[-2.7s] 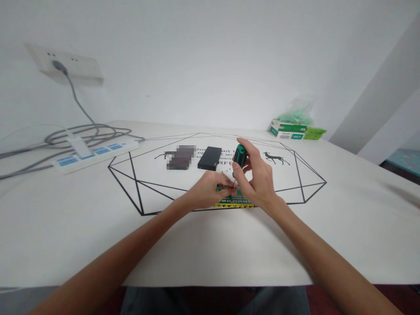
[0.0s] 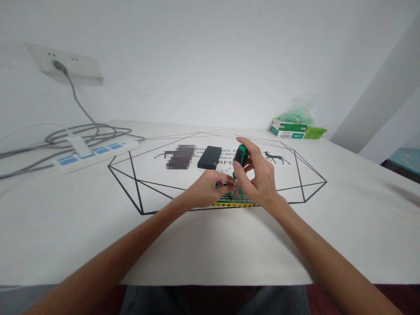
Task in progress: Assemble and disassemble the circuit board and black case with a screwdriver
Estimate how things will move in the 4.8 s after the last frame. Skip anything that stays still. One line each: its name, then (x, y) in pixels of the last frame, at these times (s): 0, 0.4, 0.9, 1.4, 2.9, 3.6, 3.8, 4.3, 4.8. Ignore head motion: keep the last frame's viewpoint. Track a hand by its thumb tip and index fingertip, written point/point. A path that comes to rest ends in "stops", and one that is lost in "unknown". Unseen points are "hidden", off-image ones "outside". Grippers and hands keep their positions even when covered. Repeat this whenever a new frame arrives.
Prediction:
green and black screwdriver: (240, 161) (239, 162) (238, 161) (238, 161) (237, 160) (239, 160) (238, 160) (241, 160) (249, 155)
left hand: (233, 189)/(238, 193) (235, 190)/(236, 191) (236, 188)/(237, 194) (235, 191)/(237, 191) (234, 190)/(237, 191) (230, 188)/(237, 194) (229, 188)/(237, 194) (234, 189)/(238, 194) (208, 168)/(213, 170)
right hand: (238, 165)/(236, 140) (230, 165)/(235, 143) (237, 166)/(235, 138) (232, 164)/(236, 142) (234, 164)/(236, 142) (234, 163)/(236, 143) (230, 163)/(237, 145) (231, 160)/(242, 145) (247, 152)/(254, 146)

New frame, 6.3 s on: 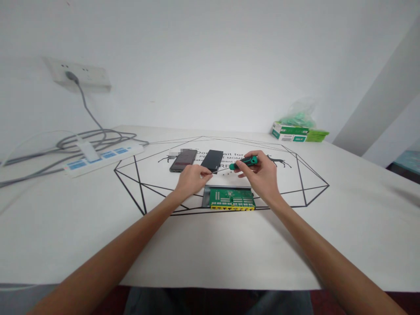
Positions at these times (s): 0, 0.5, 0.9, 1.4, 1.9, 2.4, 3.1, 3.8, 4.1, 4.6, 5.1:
green and black screwdriver: (240, 164) (240, 164) (241, 164) (240, 153) (220, 156) (223, 157) (219, 157) (221, 157) (222, 155) (218, 155) (222, 157)
left hand: (211, 175)/(212, 176) (211, 175)/(212, 176) (211, 176)/(212, 177) (226, 176)/(228, 179) (218, 182)/(221, 185) (219, 183)/(221, 187) (221, 182)/(221, 184) (217, 182)/(223, 186) (221, 183)/(220, 185) (216, 182)/(222, 184) (220, 184)/(221, 184)
right hand: (239, 163)/(245, 159) (238, 163)/(245, 159) (238, 162)/(246, 155) (236, 148)/(245, 135) (214, 154)/(219, 140) (216, 155)/(222, 140) (218, 155)/(217, 141) (221, 157)/(216, 138) (218, 156)/(220, 137) (218, 160)/(220, 138) (219, 160)/(220, 139)

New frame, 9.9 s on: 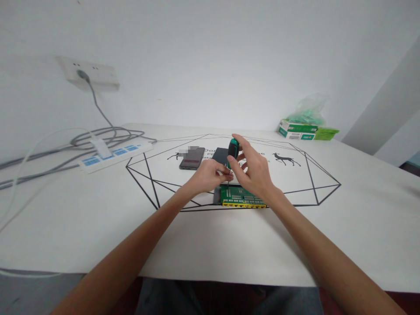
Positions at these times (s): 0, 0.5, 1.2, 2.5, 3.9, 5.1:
green and black screwdriver: (232, 153) (235, 155) (235, 156) (274, 144) (283, 166) (283, 166)
green circuit board with yellow ports on black base plate: (241, 197) (241, 197) (241, 197) (241, 197) (227, 163) (280, 136)
black case cover: (220, 156) (220, 156) (220, 156) (220, 156) (220, 156) (223, 146)
left hand: (232, 178)/(233, 179) (227, 179)/(235, 181) (230, 179)/(231, 182) (241, 188)/(239, 180) (219, 155)/(227, 159) (226, 138)/(221, 147)
right hand: (233, 158)/(232, 136) (235, 160)/(232, 134) (234, 161)/(230, 137) (266, 136)/(272, 126) (234, 160)/(238, 173) (281, 133)/(280, 152)

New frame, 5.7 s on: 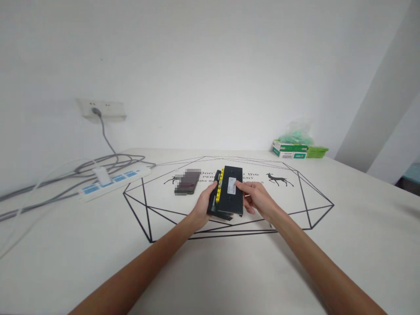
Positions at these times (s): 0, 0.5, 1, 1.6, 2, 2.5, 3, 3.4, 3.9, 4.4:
green circuit board with yellow ports on black base plate: (230, 190) (228, 194) (227, 194) (227, 194) (226, 195) (225, 196) (223, 197) (227, 195) stops
left hand: (217, 183)/(230, 188) (217, 183)/(228, 186) (219, 183)/(229, 188) (219, 182)/(230, 187) (218, 183)/(230, 188) (216, 182)/(231, 188) (217, 182)/(232, 191) (225, 185)/(229, 187) (226, 188)/(230, 188) (229, 191)/(230, 187)
right hand: (235, 182)/(243, 198) (233, 186)/(241, 204) (232, 186)/(240, 204) (232, 186)/(239, 202) (230, 187)/(239, 205) (229, 188)/(239, 205) (227, 190)/(236, 208) (226, 193)/(233, 204) (225, 197)/(232, 204) (224, 199)/(228, 202)

